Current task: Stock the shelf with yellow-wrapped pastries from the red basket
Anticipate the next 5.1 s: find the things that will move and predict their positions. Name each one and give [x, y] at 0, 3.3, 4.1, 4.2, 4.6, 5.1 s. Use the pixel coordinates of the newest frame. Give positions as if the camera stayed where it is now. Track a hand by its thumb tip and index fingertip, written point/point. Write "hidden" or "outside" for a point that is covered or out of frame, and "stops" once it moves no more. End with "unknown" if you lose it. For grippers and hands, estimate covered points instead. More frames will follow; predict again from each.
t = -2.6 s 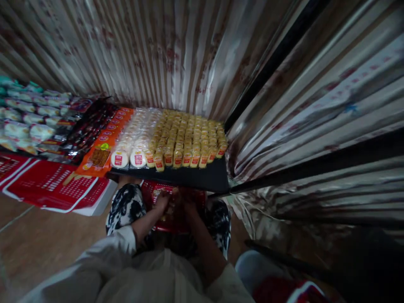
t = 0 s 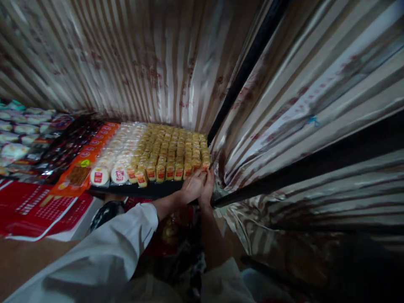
yellow-wrapped pastry: hidden [176, 208] [200, 173] [200, 172] [197, 171] [194, 169]
left hand: [205, 181]/[210, 174] [175, 207]/[175, 199] [198, 174]/[201, 167] [198, 174]/[200, 166] [196, 183]/[202, 175] [192, 181]/[196, 173]

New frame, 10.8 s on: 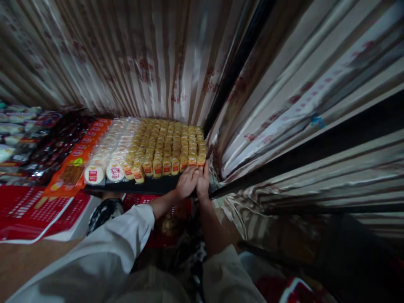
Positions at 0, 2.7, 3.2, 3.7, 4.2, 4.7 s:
yellow-wrapped pastry: hidden [176, 201] [192, 176] [189, 173] [188, 170] [188, 169]
right hand: [202, 168]/[206, 161] [177, 206]/[182, 194] [191, 182]/[195, 175] [191, 177]/[194, 171] [190, 178]/[190, 173] [192, 177]/[190, 174]

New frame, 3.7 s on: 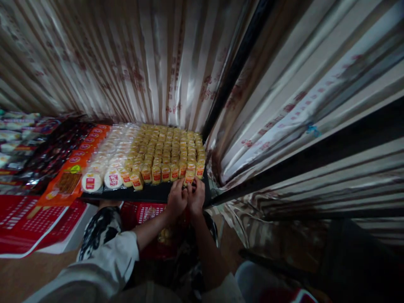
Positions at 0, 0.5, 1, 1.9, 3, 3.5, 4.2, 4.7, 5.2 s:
yellow-wrapped pastry: hidden hidden hidden hidden hidden hidden [167, 212] [175, 209] [183, 199]

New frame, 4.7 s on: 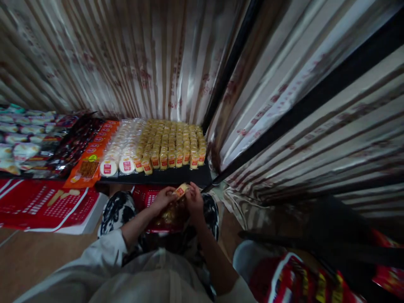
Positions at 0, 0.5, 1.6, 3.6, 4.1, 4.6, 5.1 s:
yellow-wrapped pastry: [181, 191] [189, 182] [203, 162] stops
yellow-wrapped pastry: hidden hidden hidden hidden hidden [174, 199] [177, 190]
left hand: [179, 195]/[177, 192] [186, 178]/[186, 169] [201, 169]/[206, 163] unknown
right hand: [188, 190]/[190, 183] [192, 192]/[196, 184] [200, 172]/[202, 164] unknown

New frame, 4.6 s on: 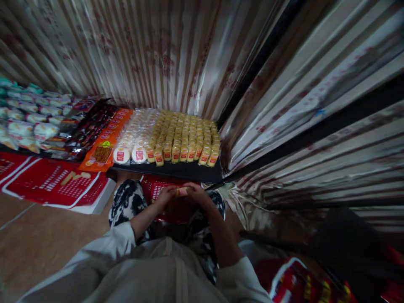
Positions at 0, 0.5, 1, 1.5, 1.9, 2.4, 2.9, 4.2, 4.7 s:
yellow-wrapped pastry: [181, 192] [186, 184] [194, 167] [197, 158] stops
right hand: [187, 189]/[183, 186] [191, 183]/[192, 179] [198, 170]/[201, 162] [205, 168]/[201, 160] [207, 168]/[204, 160] [206, 167]/[203, 161] [212, 168]/[214, 158] unknown

